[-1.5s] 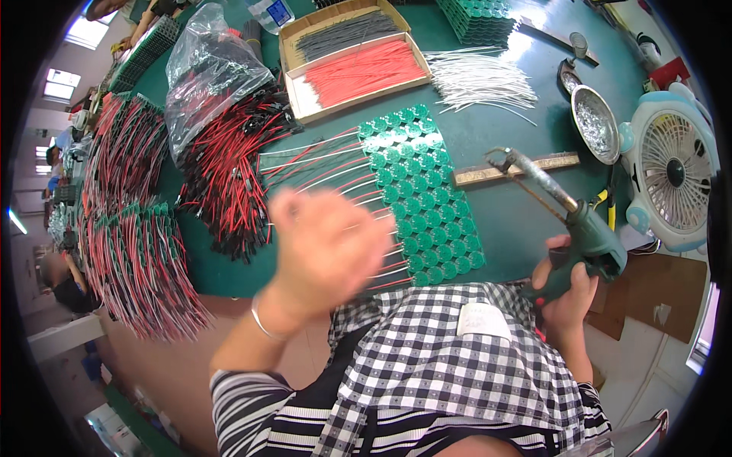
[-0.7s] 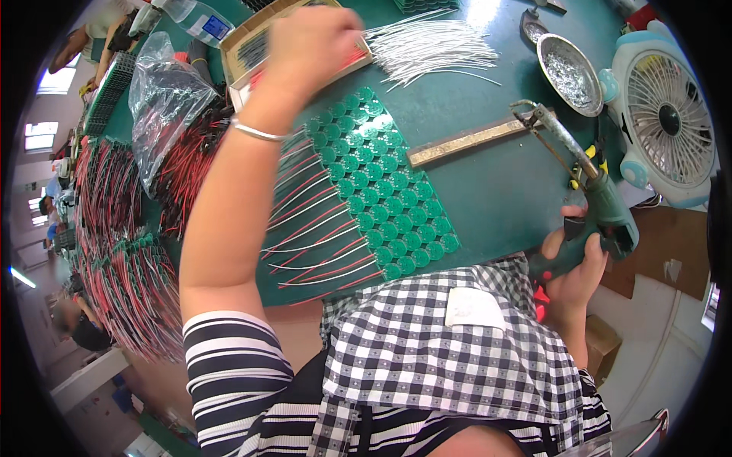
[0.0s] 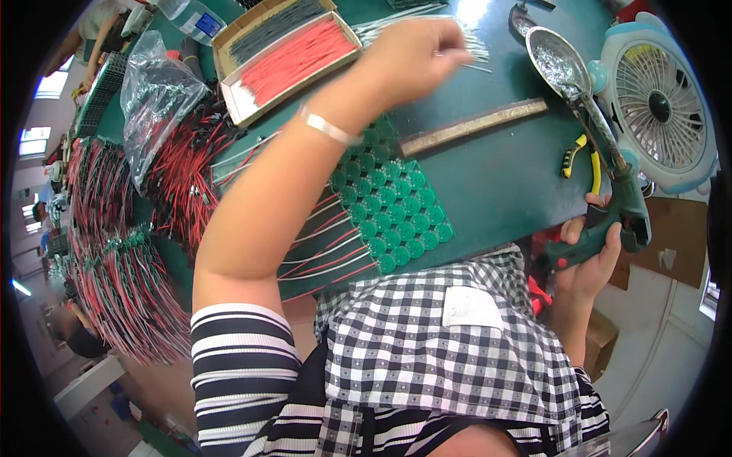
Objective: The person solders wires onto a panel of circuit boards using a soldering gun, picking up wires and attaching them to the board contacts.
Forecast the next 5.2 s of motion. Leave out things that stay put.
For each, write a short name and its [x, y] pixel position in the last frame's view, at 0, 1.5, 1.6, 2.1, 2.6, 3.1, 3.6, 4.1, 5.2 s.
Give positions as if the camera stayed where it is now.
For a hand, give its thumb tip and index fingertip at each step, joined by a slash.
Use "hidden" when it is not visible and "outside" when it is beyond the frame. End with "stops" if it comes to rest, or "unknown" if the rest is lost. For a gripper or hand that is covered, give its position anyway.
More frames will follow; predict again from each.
green soldering gun: [621, 189] [609, 178] [610, 174] [616, 182] [622, 187] [557, 253] [534, 286] [523, 287] [580, 196]
left hand: [463, 65]/[455, 61] [471, 271]/[511, 84] [476, 245]/[491, 63] [466, 85]/[466, 78] [473, 51]/[458, 48] [376, 269]/[372, 262] [377, 274]/[378, 273] [379, 272]/[378, 274] [396, 262]/[392, 263]
right hand: [619, 227]/[605, 192] [609, 212]/[593, 183] [609, 209]/[594, 181] [613, 213]/[597, 183] [617, 217]/[601, 189] [562, 289]/[536, 248] [532, 315]/[523, 299] [520, 314]/[513, 300] [587, 238]/[568, 197]

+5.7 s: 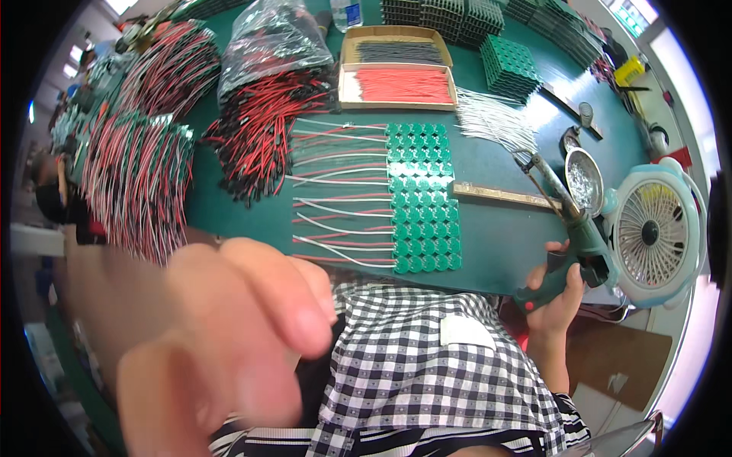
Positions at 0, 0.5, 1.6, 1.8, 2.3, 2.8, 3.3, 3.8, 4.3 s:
green soldering gun: [578, 228] [608, 257] [633, 230] [633, 252] [628, 236] [627, 244] [626, 236] [623, 224] [607, 214]
red and black connector wire: hidden hidden hidden hidden hidden hidden [255, 148] [310, 164] [336, 199]
right hand: [578, 265]/[566, 237] [597, 288]/[592, 255] [626, 270]/[615, 237] [626, 283]/[614, 251] [625, 273]/[616, 240] [623, 277]/[612, 242] [624, 272]/[611, 242] [623, 257]/[602, 224] [616, 251]/[584, 218]

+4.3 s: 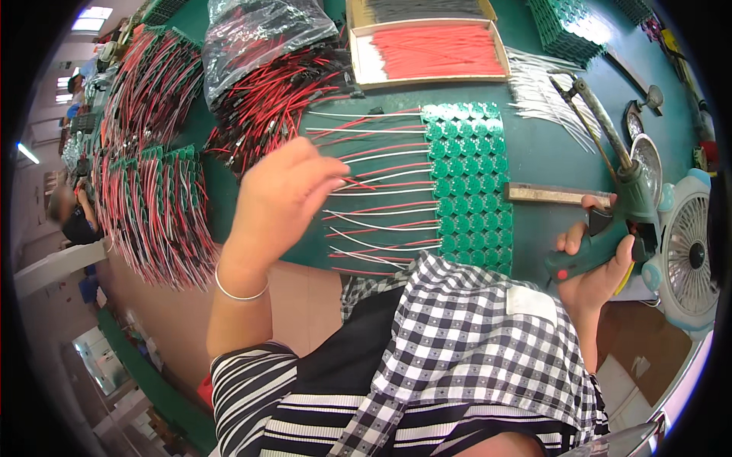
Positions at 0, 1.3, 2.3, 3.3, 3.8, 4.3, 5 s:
green soldering gun: [629, 194] [700, 255] [546, 244] [564, 235] [538, 240] [543, 236] [533, 240]
red and black connector wire: [351, 181] [385, 129] [375, 158] [374, 156] stops
left hand: [329, 172]/[334, 162] [392, 146]/[415, 121] [408, 176]/[414, 167] [407, 172]/[413, 164] [405, 168]/[411, 162] [411, 163]/[417, 155] [411, 162]/[417, 154]
right hand: [633, 235]/[606, 190] [683, 298]/[706, 252] [533, 278]/[530, 242] [537, 282]/[538, 251] [527, 283]/[522, 255] [532, 282]/[527, 243] [527, 280]/[522, 247]

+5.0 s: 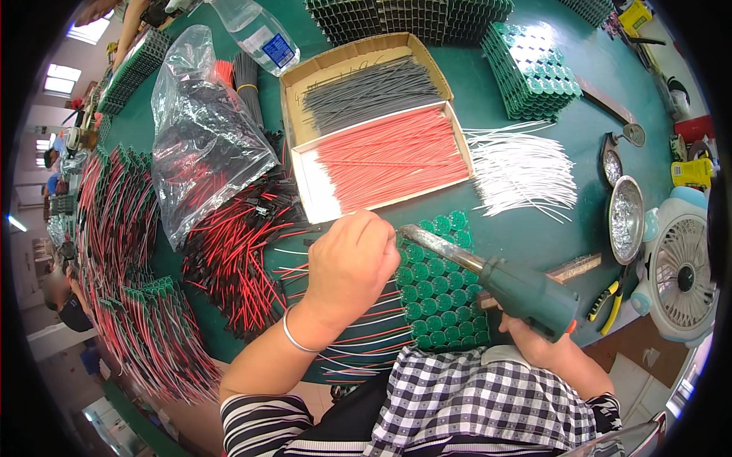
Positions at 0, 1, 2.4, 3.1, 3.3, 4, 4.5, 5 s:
green soldering gun: [507, 284] [578, 243] [530, 301] [511, 302] [511, 303] [527, 297] [516, 302] [507, 302]
left hand: [381, 240]/[384, 237] [224, 268]/[218, 267] [385, 257]/[390, 253] [389, 260]/[394, 255] [389, 260]/[394, 256] [387, 256]/[390, 253] stops
right hand: [506, 321]/[496, 295] [569, 286]/[569, 240] [525, 324]/[513, 310] [507, 325]/[501, 310] [508, 323]/[500, 311] [511, 336]/[508, 314] [507, 338]/[500, 317] [503, 336]/[500, 306]

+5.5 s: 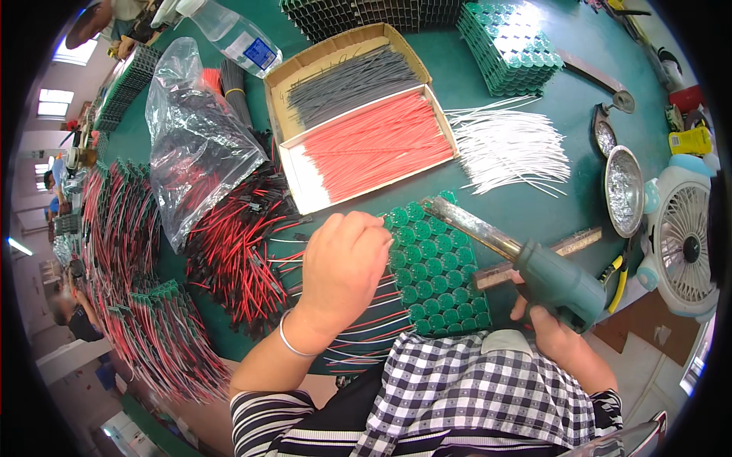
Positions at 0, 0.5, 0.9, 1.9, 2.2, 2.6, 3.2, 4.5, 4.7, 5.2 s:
green soldering gun: [539, 267] [546, 276] [533, 289] [515, 292] [511, 292] [529, 280] [509, 288] [583, 237] [592, 200] [586, 168]
red and black connector wire: hidden [342, 268] [348, 255] [353, 256] [353, 256] [353, 254] [352, 252] [340, 242] stops
left hand: [381, 244]/[382, 237] [372, 270]/[382, 227] [379, 265]/[381, 257] [383, 265]/[392, 255] [382, 264]/[391, 254] [383, 262]/[392, 252] [379, 260]/[388, 251] [357, 249]/[359, 238] [237, 228]/[233, 222] [319, 187]/[302, 185]
right hand: [525, 306]/[520, 282] [539, 311]/[525, 284] [522, 320]/[517, 310] [510, 326]/[504, 305] [515, 311]/[509, 309] [518, 323]/[512, 308] [508, 326]/[501, 304] [575, 274]/[568, 243] [587, 242]/[576, 211] [581, 186]/[575, 162]

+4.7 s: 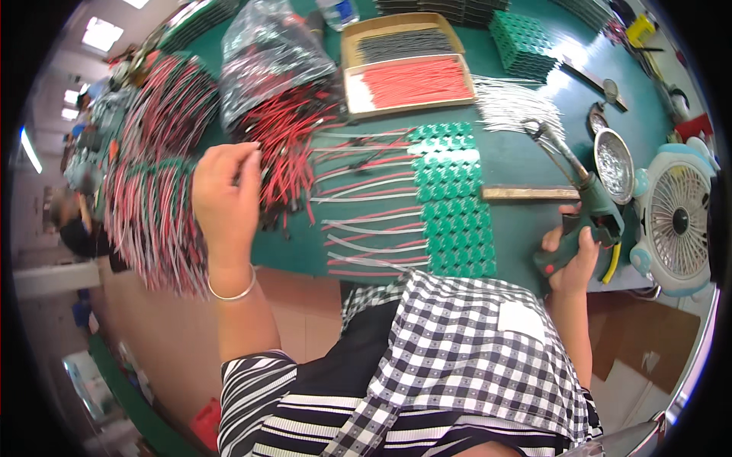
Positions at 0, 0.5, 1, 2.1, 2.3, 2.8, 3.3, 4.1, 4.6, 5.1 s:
green soldering gun: [590, 200] [584, 175] [585, 186] [606, 221] [604, 222] [608, 229] [607, 233] [593, 250] [628, 319] [600, 273]
red and black connector wire: hidden hidden hidden [303, 201] [295, 206] [209, 189] [350, 192] [372, 229] [380, 215] [388, 215]
left hand: [257, 168]/[256, 161] [335, 174]/[320, 168] [296, 114]/[292, 117] [297, 208]/[286, 205] [286, 209]/[279, 209] [211, 167]/[219, 134] [315, 183]/[331, 178] [389, 248]/[399, 239] [396, 237]/[407, 225] [404, 234]/[419, 222]
right hand: [588, 238]/[576, 214] [580, 190]/[574, 171] [578, 207]/[573, 186] [601, 247]/[592, 221] [602, 249]/[593, 223] [605, 261]/[596, 230] [603, 266]/[594, 235] [592, 288]/[579, 259] [618, 347]/[636, 310] [586, 316]/[583, 276]

